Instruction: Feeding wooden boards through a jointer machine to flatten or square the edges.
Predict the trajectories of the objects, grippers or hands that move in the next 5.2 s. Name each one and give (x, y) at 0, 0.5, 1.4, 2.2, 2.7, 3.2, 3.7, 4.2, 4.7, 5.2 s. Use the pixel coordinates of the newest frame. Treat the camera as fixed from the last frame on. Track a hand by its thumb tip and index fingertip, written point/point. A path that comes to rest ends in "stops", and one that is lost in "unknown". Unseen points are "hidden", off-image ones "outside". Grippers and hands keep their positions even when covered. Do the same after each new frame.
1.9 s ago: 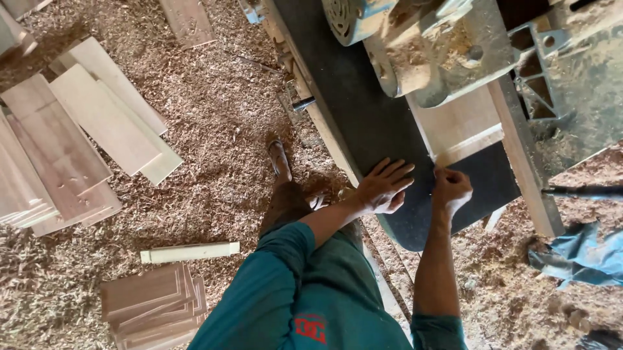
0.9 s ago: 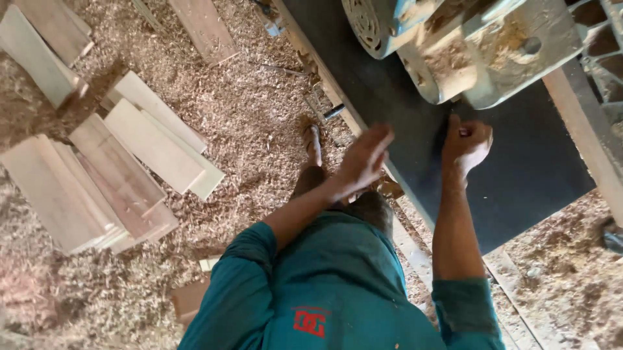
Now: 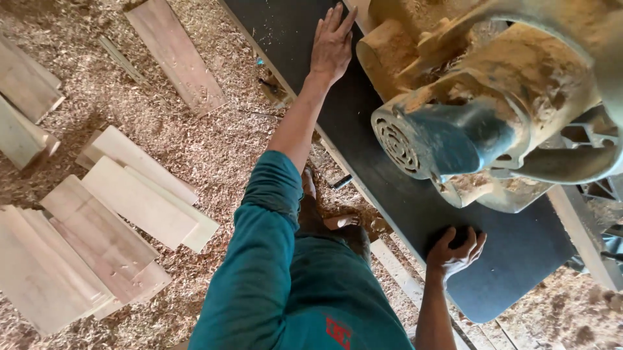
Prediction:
light wooden panel with profiled edges: (361, 12) outside outside (188, 93) (421, 298) (493, 269) (509, 215) (500, 196) (498, 183) (493, 176)
left hand: (348, 31)/(355, 8) (366, 1)/outside outside (225, 184)/(204, 188) outside/(382, 348) (474, 307)/(510, 299) (491, 250)/(521, 231) (499, 275)/(493, 241) (468, 250)/(476, 224) (462, 266)/(477, 249)

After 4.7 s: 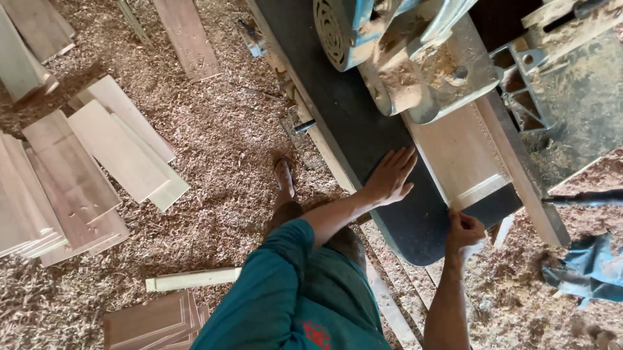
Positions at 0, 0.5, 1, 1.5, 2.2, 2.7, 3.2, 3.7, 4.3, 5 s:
light wooden panel with profiled edges: (456, 151) (450, 141) (444, 130) (404, 57) outside outside outside outside outside (216, 19)
left hand: (410, 187)/(417, 156) (401, 197)/(413, 175) (401, 198)/(414, 176) (345, 147)/(347, 122) (296, 23)/outside outside outside outside outside (198, 98)/(199, 93)
right hand: (452, 210)/(459, 214) (437, 180)/(443, 185) (422, 151)/(427, 160) (416, 177)/(418, 181) (307, 103)/(317, 105) (303, 101)/(316, 105) (304, 103)/(315, 107) (303, 98)/(315, 103) (305, 97)/(315, 102) (238, 119)/(234, 93)

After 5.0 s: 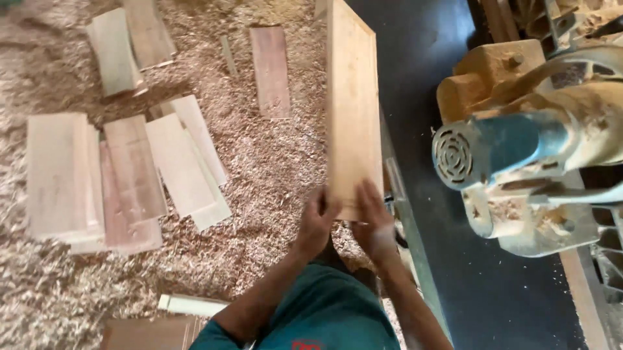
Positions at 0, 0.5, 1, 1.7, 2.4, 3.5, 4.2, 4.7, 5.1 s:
light wooden panel with profiled edges: (353, 112) (407, 274) outside (542, 298) (535, 283) (523, 247) (489, 125) (463, 32) (464, 24)
left hand: (348, 194)/(341, 183) (390, 306)/(383, 300) outside (503, 311)/(528, 306) (497, 294)/(506, 268) (472, 303)/(489, 289) (430, 229)/(439, 206) (419, 87)/(427, 71) (435, 70)/(441, 52)
right hand: (358, 207)/(367, 188) outside outside outside (517, 349)/outside (502, 276)/(505, 281) (487, 245)/(490, 257) (453, 253)/(462, 256) (454, 251)/(465, 254)

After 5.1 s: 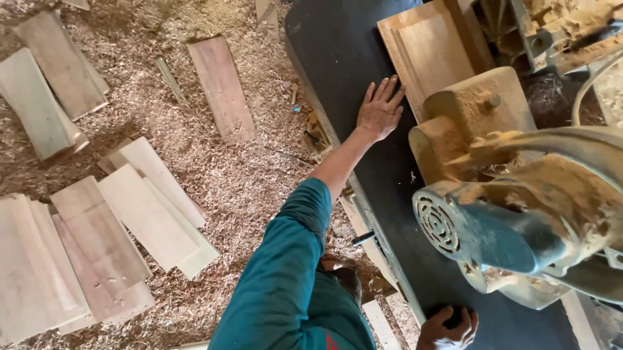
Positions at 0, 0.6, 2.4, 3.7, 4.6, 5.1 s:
light wooden panel with profiled edges: (428, 56) (417, 49) (291, 104) outside (540, 331) (534, 313)
left hand: (403, 107)/(406, 84) (411, 84)/(388, 58) (249, 95)/(229, 74) (503, 341)/(534, 333) (487, 320)/(488, 292) (469, 328)/(476, 306)
right hand: (450, 306)/(461, 307) (449, 307)/(460, 308) (452, 310)/(463, 308) outside outside (499, 325)/(505, 327)

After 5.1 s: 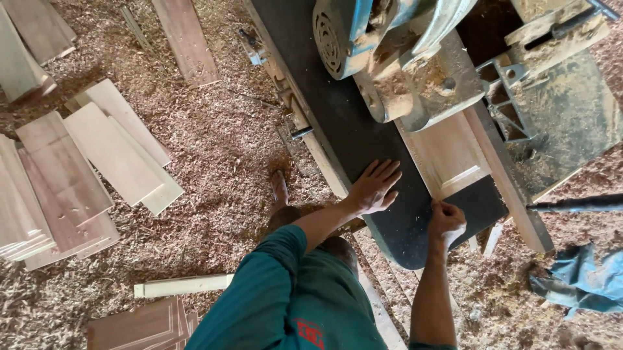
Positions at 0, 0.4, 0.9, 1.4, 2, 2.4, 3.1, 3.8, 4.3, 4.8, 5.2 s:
light wooden panel with profiled edges: (445, 151) (440, 142) (427, 130) outside outside outside outside outside outside (136, 52) (119, 174)
left hand: (397, 193)/(402, 170) (397, 193)/(404, 173) (396, 195)/(406, 173) (296, 88)/(296, 66) outside outside outside outside outside (156, 119)/(176, 122) (158, 237)/(177, 229)
right hand: (434, 201)/(440, 202) (425, 178)/(427, 180) (414, 151)/(414, 155) (399, 160)/(397, 176) (296, 90)/(301, 102) (296, 91)/(301, 101) (293, 88)/(300, 99) (296, 89)/(304, 100) (298, 94)/(308, 103) (285, 114)/(287, 122) (240, 188)/(248, 191)

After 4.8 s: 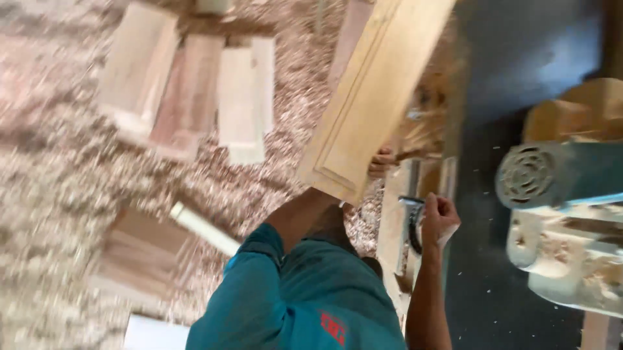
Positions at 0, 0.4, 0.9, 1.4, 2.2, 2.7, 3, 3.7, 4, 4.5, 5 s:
light wooden panel with profiled edges: (380, 87) (297, 167) (219, 204) (210, 197) (183, 259) (213, 231) (216, 209) (213, 182) (270, 214) (369, 241) (217, 243)
left hand: (328, 125)/(334, 133) (258, 212)/(270, 212) (260, 222)/(273, 224) (253, 219)/(272, 226) (248, 236)/(282, 245) (250, 240)/(244, 226) (261, 228)/(236, 199) (231, 172)/(255, 187) (299, 181)/(317, 193) (364, 203)/(376, 213) (250, 263)/(251, 275)
right hand: (431, 195)/(428, 202) (359, 232)/(361, 237) (250, 229)/(249, 205) (253, 213)/(254, 200) (232, 296)/(231, 273) (313, 252)/(313, 239) (309, 241)/(310, 247) (324, 231)/(329, 231) (343, 320)/(349, 318) (392, 346)/outside (291, 248)/(302, 244)

